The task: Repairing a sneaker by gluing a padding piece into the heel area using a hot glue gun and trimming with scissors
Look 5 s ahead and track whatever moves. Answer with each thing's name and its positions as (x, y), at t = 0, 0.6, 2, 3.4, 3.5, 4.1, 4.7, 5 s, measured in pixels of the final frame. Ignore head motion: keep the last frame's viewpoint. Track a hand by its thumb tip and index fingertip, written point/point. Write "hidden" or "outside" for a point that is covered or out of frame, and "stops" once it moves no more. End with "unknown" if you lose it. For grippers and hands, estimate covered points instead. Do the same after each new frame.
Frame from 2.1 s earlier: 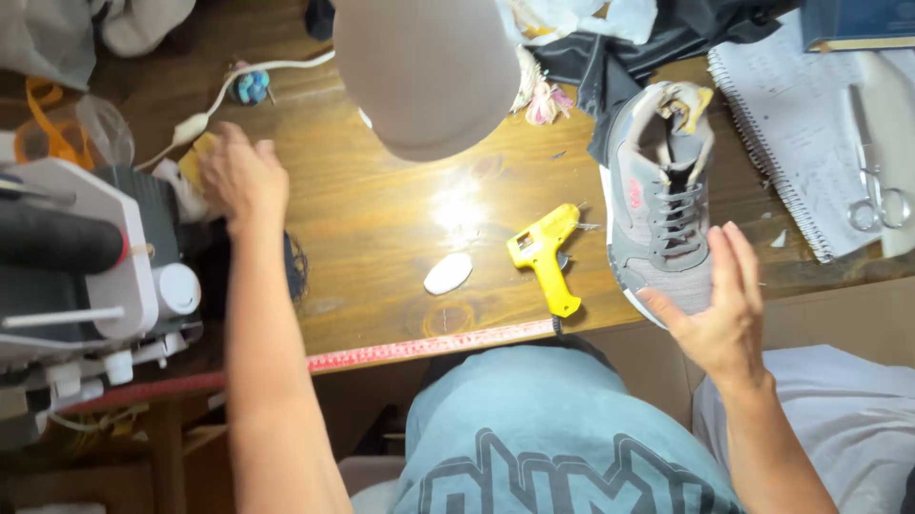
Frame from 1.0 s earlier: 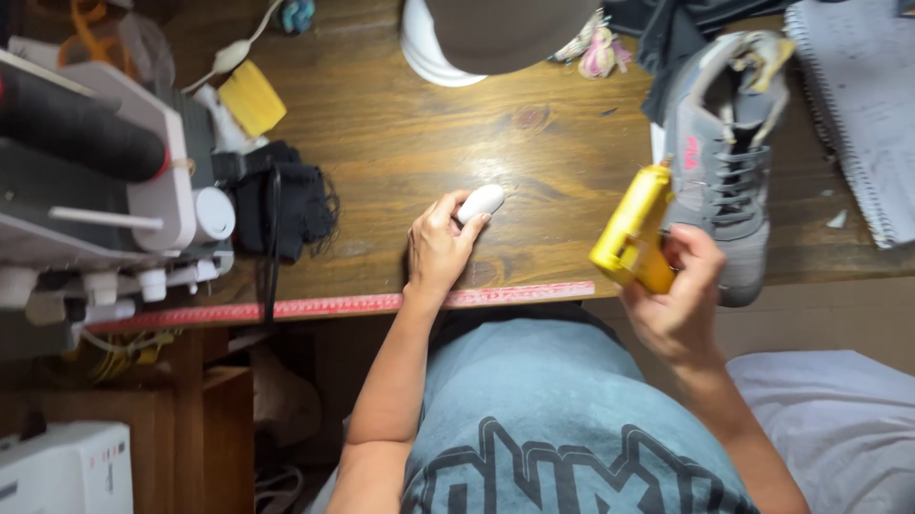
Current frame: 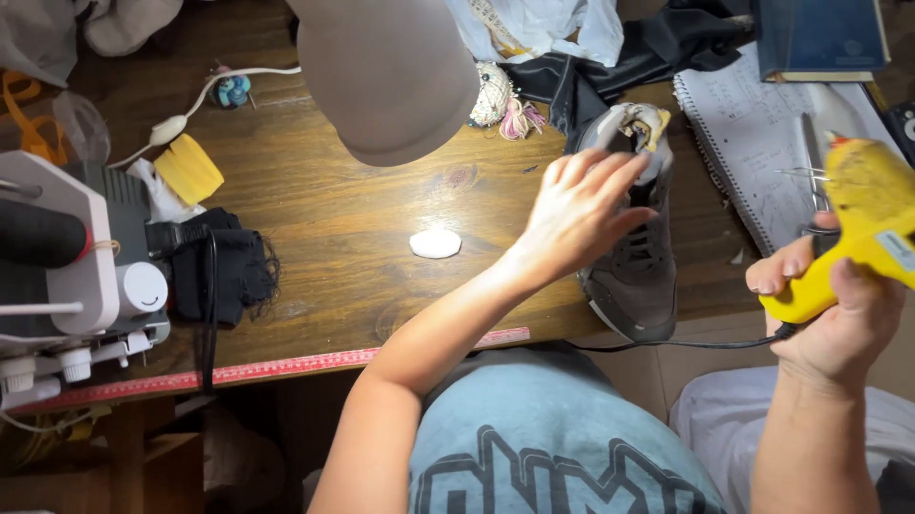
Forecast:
grey sneaker: (632, 250) (623, 238) (594, 237) (592, 256) stops
yellow hot glue gun: (855, 221) (811, 261) (663, 122) (740, 265) (741, 262) (718, 233) (717, 212) (724, 206)
long translucent glue stick: hidden hidden hidden (494, 36) (488, 33) (575, 110) (618, 333) (611, 311)
left hand: (652, 216)/(645, 157) (617, 223)/(615, 199) (613, 253)/(609, 251) outside (465, 32)/(452, 13) (682, 207)/(684, 206) (752, 272)/(753, 252) (727, 253)/(742, 246)
right hand: (841, 261)/(820, 227) (770, 287)/(764, 252) (606, 156)/(630, 161) (691, 271)/(693, 290) (693, 267)/(693, 292) (680, 257)/(669, 259) (684, 240)/(709, 211) (686, 236)/(735, 208)

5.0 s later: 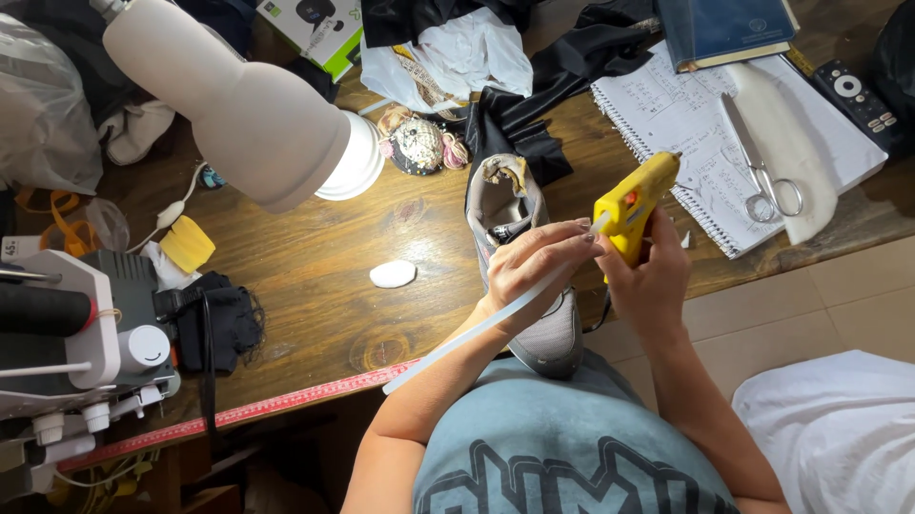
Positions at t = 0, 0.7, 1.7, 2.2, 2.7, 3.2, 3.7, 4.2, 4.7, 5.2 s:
grey sneaker: (515, 236) (515, 236) (515, 236) (515, 236) (515, 236) (519, 264) stops
yellow hot glue gun: (632, 204) (636, 198) (623, 218) (638, 183) (636, 225) (586, 187) (566, 162) (561, 159) (562, 159) (571, 154)
long translucent glue stick: (493, 320) (479, 263) (745, 130) (742, 140) (712, 165) (689, 185) (655, 143) (640, 129) (639, 128) (646, 123)
left hand: (591, 250)/(598, 242) (572, 234)/(562, 228) (692, 155)/(661, 139) unknown
right hand: (604, 238)/(646, 204) (592, 234)/(665, 204) (607, 192)/(603, 160) (625, 215)/(624, 218) (611, 219)/(623, 234) (571, 216)/(562, 211) (549, 192)/(549, 192) (548, 190)/(557, 206) (552, 191)/(561, 205) (559, 186)/(567, 192)

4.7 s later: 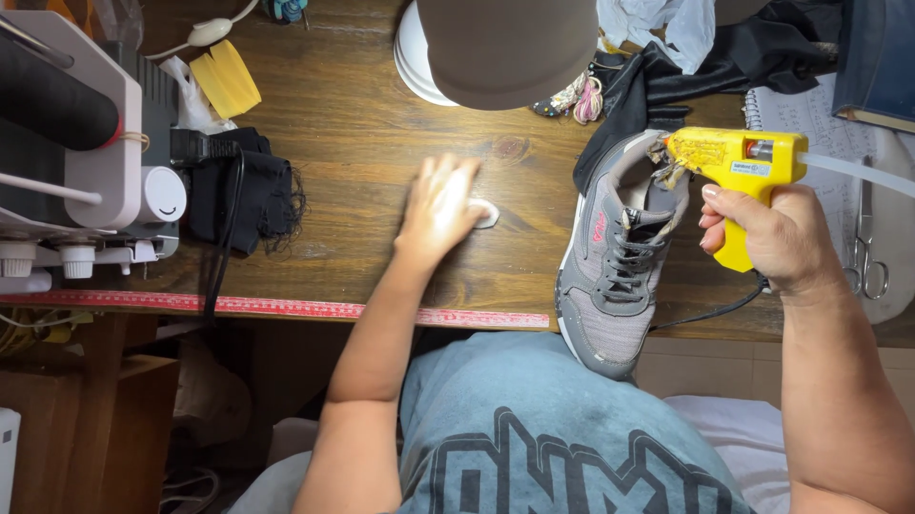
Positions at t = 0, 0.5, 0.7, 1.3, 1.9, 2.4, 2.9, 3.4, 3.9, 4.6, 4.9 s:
yellow hot glue gun: (739, 167) (752, 166) (756, 170) (760, 161) (772, 166) (775, 174) (773, 179) (775, 214) (712, 221) (708, 235) (727, 246)
white oval padding piece: (482, 214) (495, 208) (536, 203) (619, 216) (655, 142) (631, 110) (606, 115) (609, 113) (681, 138) (700, 122) (704, 142)
long translucent glue stick: (862, 171) (871, 169) (874, 173) (876, 159) (881, 171) (885, 180) (880, 190) (858, 298) (676, 294) (659, 268) (670, 268)
left hand: (493, 212)/(482, 166) (486, 215)/(483, 197) (529, 209)/(528, 195) (593, 217)/(588, 205) (620, 150)/(615, 133) (594, 124)/(589, 110) (573, 128)/(564, 119) (573, 126)/(562, 114) (631, 148)/(626, 129) (653, 147)/(660, 106) (671, 175)/(670, 161)
right hand: (708, 196)/(706, 214) (719, 195)/(718, 203) (724, 195)/(721, 194) (728, 190)/(717, 186) (733, 192)/(732, 189) (738, 200)/(731, 202) (734, 202)/(733, 210) (744, 234)/(787, 218) (717, 244)/(733, 222) (704, 265)/(748, 229) (744, 234)/(766, 230)

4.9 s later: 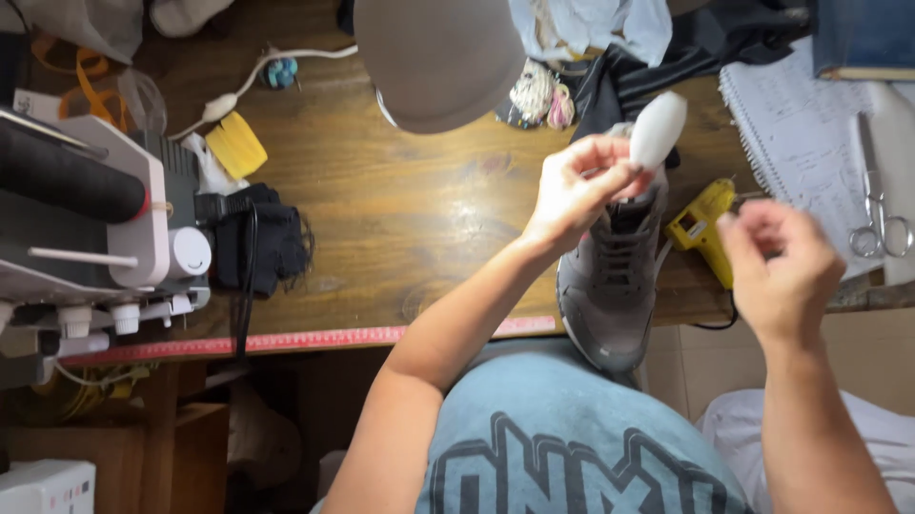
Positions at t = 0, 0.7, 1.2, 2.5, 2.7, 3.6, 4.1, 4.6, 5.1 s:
white oval padding piece: (656, 130) (663, 136) (657, 125) (687, 114) (690, 117) (637, 135) (642, 130) (635, 125) (648, 126)
left hand: (642, 164)/(641, 151) (632, 136)/(638, 102) (634, 124)/(641, 102) (629, 146)/(620, 156) (622, 155)/(616, 164) (628, 167)/(604, 168) (638, 146)/(638, 108) (634, 146)/(624, 114) (640, 138)/(649, 102)
right hand: (730, 212)/(752, 205) (680, 135)/(676, 113) (669, 127)/(676, 106) (685, 129)/(705, 102) (687, 131)/(709, 105) (654, 128)/(659, 124) (649, 126)/(662, 115) (646, 130)/(645, 112) (645, 127)/(649, 105)

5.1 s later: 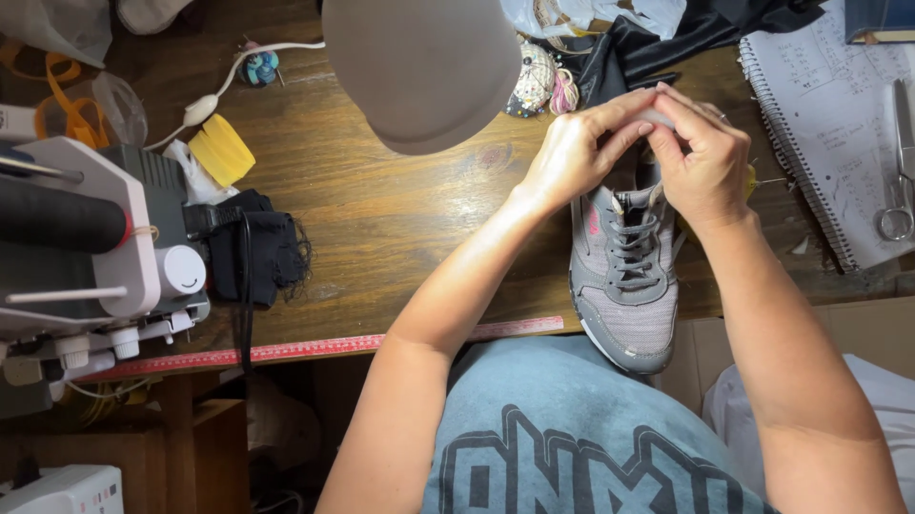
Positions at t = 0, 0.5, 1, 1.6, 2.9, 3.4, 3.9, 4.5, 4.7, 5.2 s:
grey sneaker: (625, 246) (626, 244) (624, 245) (627, 246) (636, 240) (631, 240) (619, 243) (596, 245) stops
white oval padding piece: (655, 116) (641, 116) (647, 115) (655, 120) (648, 122) (645, 117) (624, 116) (632, 121) (630, 125) (645, 117)
left hand: (647, 129)/(656, 88) (640, 127)/(643, 99) (641, 124)/(653, 96) (647, 119)/(653, 103) (655, 132)/(647, 118) (656, 133)/(652, 87) (607, 147)/(603, 133) (610, 140)/(631, 127) (607, 141)/(633, 120) (628, 132)/(609, 138)
right hand: (652, 117)/(656, 93) (648, 121)/(653, 106) (646, 127)/(653, 123) (657, 128)/(665, 126) (666, 118)/(668, 103) (647, 119)/(658, 109) (636, 120)/(637, 91) (645, 116)/(644, 122) (646, 118)/(636, 109) (644, 120)/(638, 101)

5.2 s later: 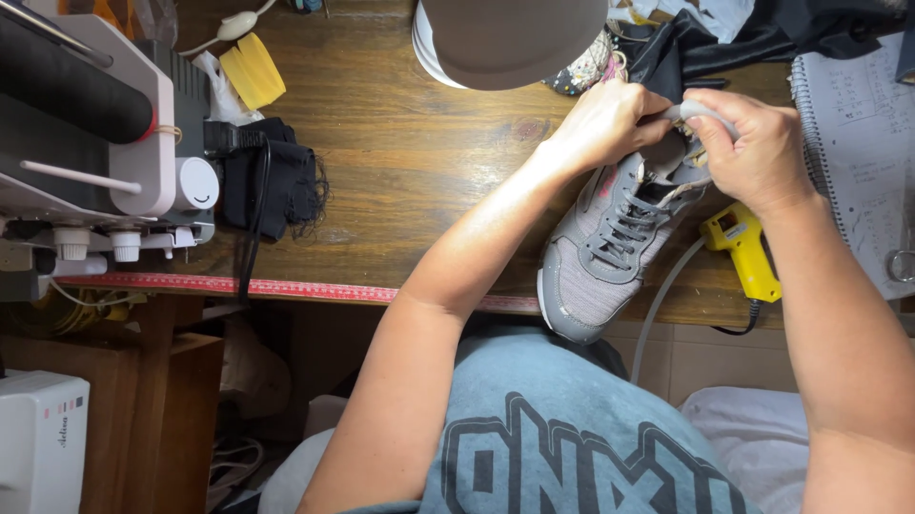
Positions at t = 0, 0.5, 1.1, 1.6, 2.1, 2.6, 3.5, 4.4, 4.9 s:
white oval padding piece: (692, 113) (680, 110) (678, 109) (676, 108) (686, 112) (697, 113) (717, 124) (711, 132) (701, 127)
left hand: (671, 125)/(650, 129) (668, 125)/(643, 128) (676, 114)/(674, 118) (662, 118)/(651, 127) (669, 122)/(651, 129) (672, 130)/(679, 95) (686, 129)/(711, 99) (683, 126)/(704, 110) (677, 140)/(711, 73)
right hand: (691, 114)/(689, 94) (673, 116)/(693, 85) (702, 93)/(693, 98) (688, 101)/(684, 99) (681, 97)/(680, 99) (691, 95)/(691, 96) (700, 119)/(722, 111) (698, 145)/(727, 125) (713, 143)/(730, 125)

